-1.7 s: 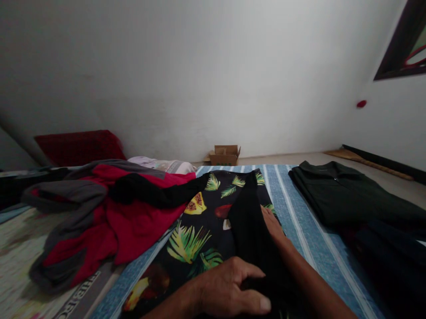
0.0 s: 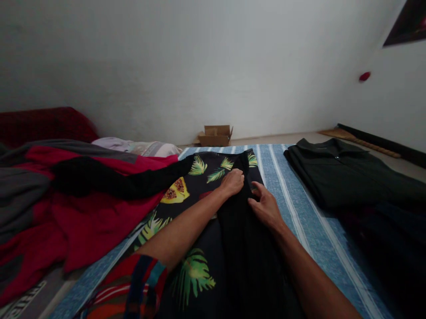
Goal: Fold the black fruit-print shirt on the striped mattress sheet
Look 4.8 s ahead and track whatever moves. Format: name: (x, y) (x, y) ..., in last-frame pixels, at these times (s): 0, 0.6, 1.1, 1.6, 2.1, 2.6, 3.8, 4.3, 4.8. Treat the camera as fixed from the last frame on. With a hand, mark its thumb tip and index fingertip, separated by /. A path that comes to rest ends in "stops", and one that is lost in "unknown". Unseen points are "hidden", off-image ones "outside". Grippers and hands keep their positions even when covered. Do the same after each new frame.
black fruit-print shirt: (208, 220) (209, 230) (208, 228) (203, 235) (203, 234) (202, 238) (201, 242) (198, 247) (200, 244)
left hand: (242, 174)/(241, 177) (251, 182)/(246, 176) (258, 202)/(253, 190) (259, 204)/(251, 190) (257, 205)/(251, 190) (254, 225)/(249, 206) (259, 254)/(252, 224) unknown
right hand: (250, 197)/(250, 182) (254, 207)/(252, 192) (267, 235)/(266, 215) (250, 261)/(244, 246) (248, 264)/(248, 240) (254, 264)/(251, 263) (257, 283)/(254, 287) (256, 280)/(257, 289) (257, 281)/(257, 290)

